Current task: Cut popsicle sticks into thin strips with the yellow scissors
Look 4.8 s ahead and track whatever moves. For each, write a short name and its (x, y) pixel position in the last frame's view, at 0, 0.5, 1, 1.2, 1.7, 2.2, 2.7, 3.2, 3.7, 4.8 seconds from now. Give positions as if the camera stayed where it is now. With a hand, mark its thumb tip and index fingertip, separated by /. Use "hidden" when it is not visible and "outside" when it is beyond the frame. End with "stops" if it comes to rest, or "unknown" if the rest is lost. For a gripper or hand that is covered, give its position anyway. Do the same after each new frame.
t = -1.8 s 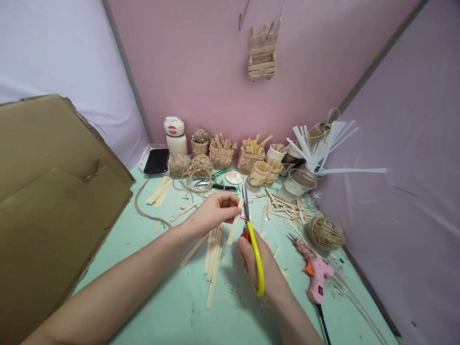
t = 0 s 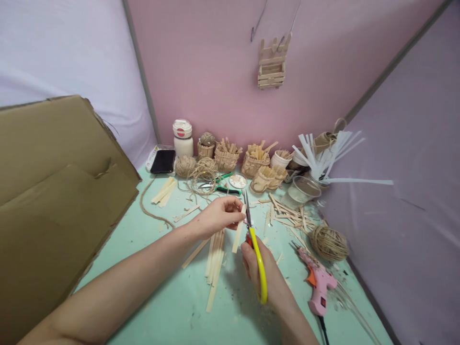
wooden popsicle stick: (239, 230) (238, 230) (235, 231) (230, 229) (221, 216) (223, 223) (225, 226) (225, 226) (226, 227) (163, 181)
left hand: (251, 217)/(244, 215) (250, 217)/(244, 214) (247, 219)/(244, 216) (243, 218)/(242, 215) (233, 208)/(236, 207) (237, 215)/(241, 213) (241, 218)/(242, 215) (241, 219)/(242, 215) (241, 219)/(242, 215) (175, 171)/(172, 169)

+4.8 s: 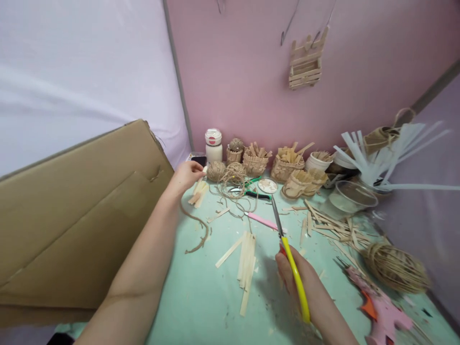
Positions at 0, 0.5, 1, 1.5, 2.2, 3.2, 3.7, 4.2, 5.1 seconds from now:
yellow and red scissors: (285, 245) (283, 247) (287, 246) (285, 245) (284, 246) (306, 242) (321, 240) (294, 244) (285, 244)
wooden popsicle stick: hidden hidden hidden hidden hidden (261, 264) (269, 258) (265, 230) (270, 238)
left hand: (208, 174)/(206, 173) (204, 181)/(204, 180) (244, 219)/(242, 220) (242, 236)/(247, 230) (246, 236)/(249, 230) (273, 247)/(279, 237) (286, 247)/(282, 250) (278, 217)/(273, 217) (280, 219)/(276, 218)
right hand: (273, 254)/(281, 267) (271, 255)/(283, 267) (273, 251)/(285, 264) (273, 252)/(285, 265) (272, 253)/(284, 266) (279, 243)/(287, 249) (289, 240)/(297, 247) (282, 245)/(276, 253) (276, 247)/(272, 259)

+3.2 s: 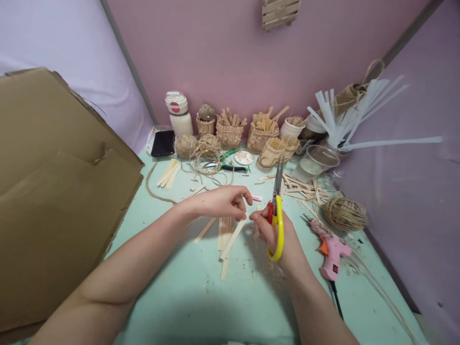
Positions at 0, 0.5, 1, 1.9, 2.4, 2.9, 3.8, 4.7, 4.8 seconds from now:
yellow and red scissors: (277, 207) (289, 204) (266, 211) (258, 212) stops
wooden popsicle stick: (234, 236) (243, 228) (238, 203) (242, 210) (243, 211) (244, 213) (237, 210) (228, 204) (227, 203)
left hand: (246, 217)/(252, 207) (257, 216)/(254, 219) (249, 189)/(245, 189) (251, 189)/(248, 189) (252, 190)/(248, 190) (253, 192)/(249, 191) (250, 192)/(248, 191) stops
right hand: (252, 213)/(260, 217) (261, 209)/(269, 213) (254, 215)/(249, 222) (248, 218)/(247, 228) (247, 217)/(247, 228) (246, 218)/(249, 230) (247, 219)/(251, 232) stops

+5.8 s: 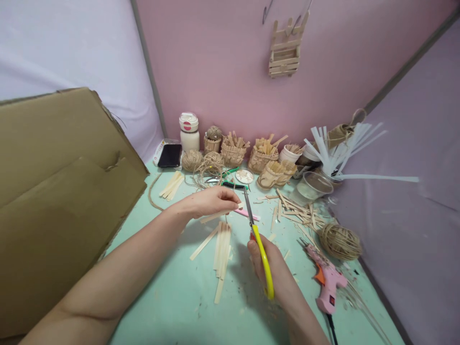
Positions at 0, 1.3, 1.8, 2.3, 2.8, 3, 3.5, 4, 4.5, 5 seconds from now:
wooden popsicle stick: (219, 213) (228, 208) (227, 205) (224, 211) (231, 208) (230, 209) (236, 218) (242, 224) stops
left hand: (240, 207)/(239, 211) (245, 204)/(246, 206) (243, 202)/(243, 197) (247, 203)/(244, 203) (246, 201)/(244, 198) (247, 202)/(244, 198) (250, 202)/(246, 201) (250, 206)/(246, 203) stops

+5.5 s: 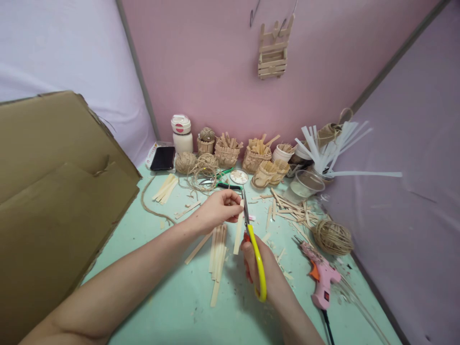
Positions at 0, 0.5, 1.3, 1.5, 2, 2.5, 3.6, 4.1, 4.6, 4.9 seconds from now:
yellow and red scissors: (250, 233) (250, 233) (250, 233) (250, 233) (250, 234) (250, 234) (249, 236) (248, 237) (247, 239) (246, 241)
wooden popsicle stick: (239, 229) (239, 229) (239, 228) (239, 228) (240, 228) (239, 229) (223, 223) (216, 221) (210, 215) (207, 214)
left hand: (245, 211)/(242, 206) (245, 210)/(242, 206) (245, 210)/(242, 205) (244, 210)/(242, 205) (244, 211)/(242, 205) (244, 209)/(242, 206) (236, 209)/(238, 207) (232, 209)/(235, 210) (228, 209)/(232, 210) (227, 210)/(231, 211)
right hand: (241, 239)/(243, 253) (240, 241)/(247, 253) (239, 242)/(245, 252) (239, 242)/(245, 253) (239, 242)/(247, 254) (240, 242)/(245, 255) (240, 245)/(248, 257) (240, 245)/(248, 259) (239, 249)/(245, 261) (237, 252)/(247, 264)

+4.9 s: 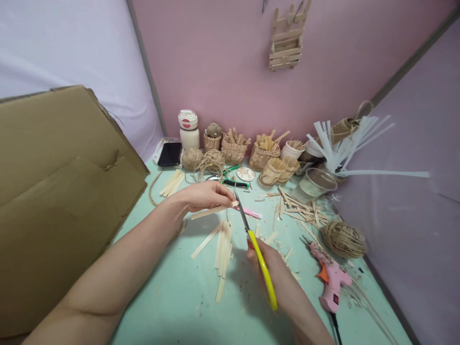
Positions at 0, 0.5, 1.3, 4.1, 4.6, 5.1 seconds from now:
yellow and red scissors: (252, 239) (261, 230) (257, 230) hidden (273, 220) (264, 222)
wooden popsicle stick: (213, 210) (214, 206) (168, 179) hidden hidden hidden
left hand: (234, 207)/(238, 208) (230, 198)/(233, 199) (169, 166)/(173, 164) (226, 200)/(231, 185) (225, 239)/(226, 221) (227, 230)/(226, 217)
right hand: (244, 249)/(253, 262) (252, 237)/(257, 251) (248, 240)/(252, 251) unknown

